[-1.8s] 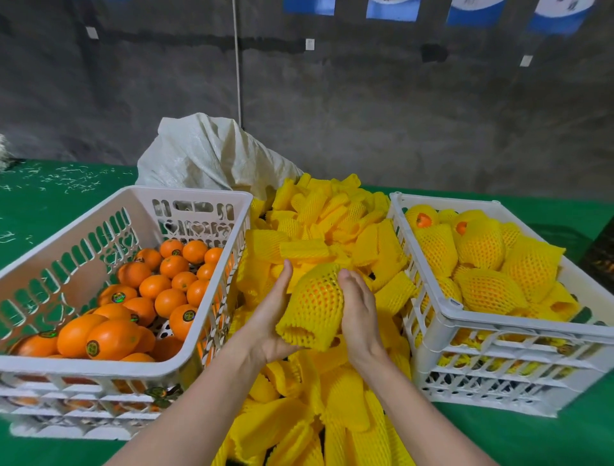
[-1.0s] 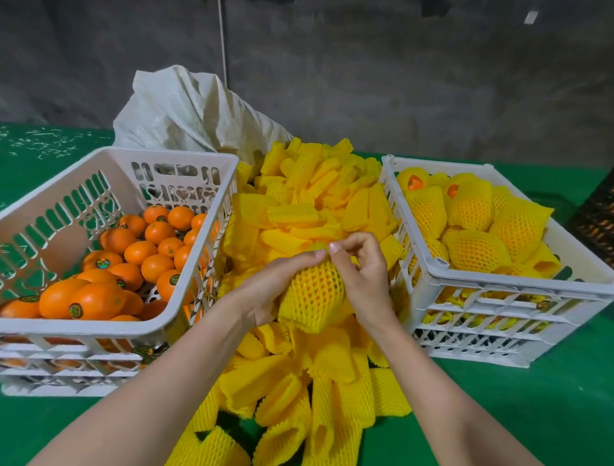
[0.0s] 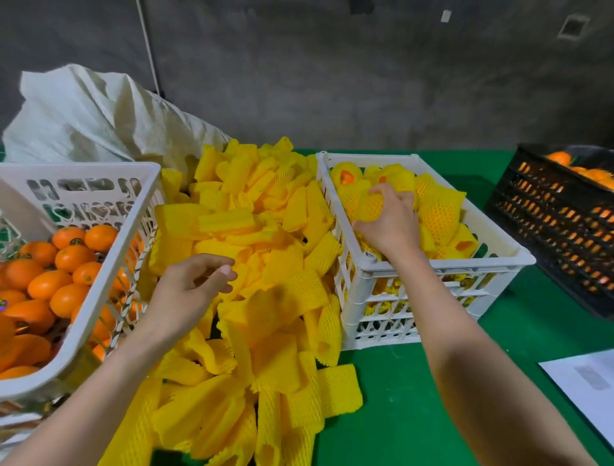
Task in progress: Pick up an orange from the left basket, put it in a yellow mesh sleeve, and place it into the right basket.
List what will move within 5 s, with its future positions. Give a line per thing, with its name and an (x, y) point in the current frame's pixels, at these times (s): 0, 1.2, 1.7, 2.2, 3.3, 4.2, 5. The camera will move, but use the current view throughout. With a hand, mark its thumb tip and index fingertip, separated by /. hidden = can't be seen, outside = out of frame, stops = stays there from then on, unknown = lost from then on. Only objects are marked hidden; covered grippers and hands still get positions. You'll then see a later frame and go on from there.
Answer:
orange in yellow mesh sleeve: (372, 213) (379, 235) stops
yellow mesh sleeve: hidden (258, 315) (182, 295) (84, 303) (129, 273) (247, 295) (232, 279)
orange: (4, 331) (4, 331) (4, 331) (4, 331) (48, 251) (208, 264) (223, 268)
left hand: (231, 265)/(239, 264) (132, 253)/(141, 251) (168, 267)/(174, 256) (82, 262)/(86, 275) (50, 241)/(66, 216) (222, 263)/(207, 232) (200, 240)/(216, 246)
right hand: (351, 221)/(368, 192) (250, 309)/(260, 285) (196, 255)/(186, 243) (85, 249)/(96, 249) (111, 236)/(73, 238) (231, 270)/(240, 264) (236, 218)/(245, 248)

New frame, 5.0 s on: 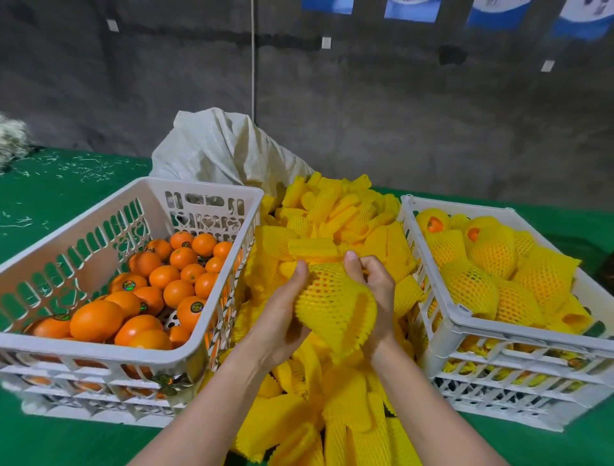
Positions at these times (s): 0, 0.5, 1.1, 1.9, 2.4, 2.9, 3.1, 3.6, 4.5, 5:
yellow mesh sleeve: (334, 306) (328, 297) (324, 294) (325, 295) (324, 294) (329, 293) (333, 274) (453, 257) (513, 235) (524, 241)
orange: (326, 293) (321, 288) (322, 280) (326, 295) (328, 291) (329, 291) (332, 274) (453, 258) (513, 235) (525, 242)
left hand: (310, 265)/(324, 273) (309, 248)/(318, 257) (299, 237)/(297, 275) (310, 246)/(326, 268) (323, 250)/(339, 271) (330, 250)/(341, 260) (320, 230)/(320, 241) (398, 265)/(405, 258) (460, 283)/(467, 263) (325, 264)/(334, 263)
right hand: (347, 252)/(347, 279) (355, 249)/(315, 289) (336, 251)/(336, 253) (337, 257)/(321, 267) (349, 247)/(358, 281) (351, 252)/(347, 245) (318, 272)/(324, 237) (418, 262)/(445, 235) (488, 222)/(498, 216) (354, 323)/(346, 296)

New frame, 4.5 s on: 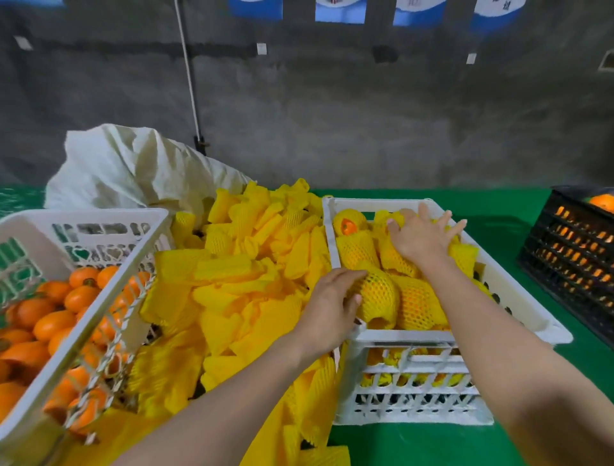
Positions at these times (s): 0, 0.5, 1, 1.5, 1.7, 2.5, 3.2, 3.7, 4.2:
yellow mesh sleeve: hidden (243, 337) (190, 354) (154, 371) (165, 368) (168, 382) (144, 404) (167, 397) (124, 414)
small dark sticker: hidden hidden hidden hidden hidden hidden hidden (86, 456) outside
left hand: (357, 291)/(365, 268) (200, 296)/(211, 292) (167, 351)/(172, 335) (117, 340)/(121, 340) (135, 343)/(141, 339) (148, 350)/(148, 345) (119, 406)/(130, 393) (75, 454)/outside outside
right hand: (391, 219)/(404, 211) (254, 354)/(249, 322) (196, 333)/(192, 323) (159, 341)/(146, 322) (170, 339)/(158, 327) (154, 344)/(139, 337) (124, 393)/(122, 396) (150, 393)/(147, 378) (106, 405)/(99, 390)

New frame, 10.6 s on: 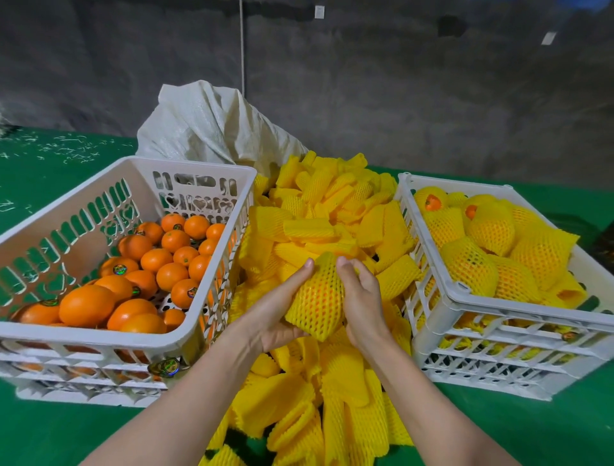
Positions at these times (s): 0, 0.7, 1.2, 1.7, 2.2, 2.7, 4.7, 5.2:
yellow mesh sleeve: (318, 297) (371, 262) (469, 184) (461, 194) (467, 197) stops
orange: (318, 295) (372, 266) (470, 186) (462, 196) (465, 200) stops
yellow mesh sleeve: hidden hidden hidden hidden (317, 276) (293, 312) (323, 313) (317, 309)
orange: (143, 326) (143, 326) (143, 326) (143, 326) (143, 326) (143, 326) (255, 252) (283, 269)
left hand: (317, 266)/(336, 284) (345, 235)/(376, 249) (441, 256)/(444, 229) (441, 255)/(445, 230) (328, 230)/(332, 225) (273, 289)/(261, 258) (272, 252)/(283, 243) (294, 260)/(313, 252)

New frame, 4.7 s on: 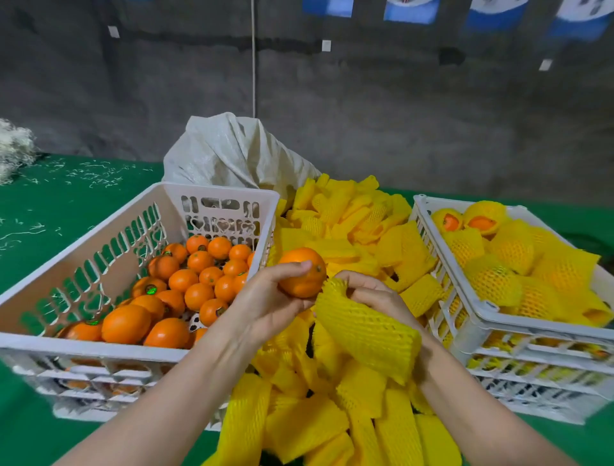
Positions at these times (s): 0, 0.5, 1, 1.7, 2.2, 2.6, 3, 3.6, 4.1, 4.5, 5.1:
yellow mesh sleeve: (366, 330) (356, 327) (349, 324) (338, 311) (343, 298) (336, 305) (343, 314) (356, 306) (347, 308) (352, 310) (369, 302)
orange: (301, 272) (327, 288) (321, 285) (332, 274) (342, 294) (336, 302) (342, 303) (355, 305) (350, 309) (356, 311) (376, 304)
left hand: (314, 272)/(320, 263) (334, 279)/(350, 271) (321, 278)/(323, 268) (313, 257)/(342, 264) (319, 259)/(348, 268) (318, 265)/(342, 283) (310, 251)/(318, 285) (323, 268)/(348, 283) (329, 268)/(352, 290) (354, 278)/(372, 296) (370, 275)/(376, 283)

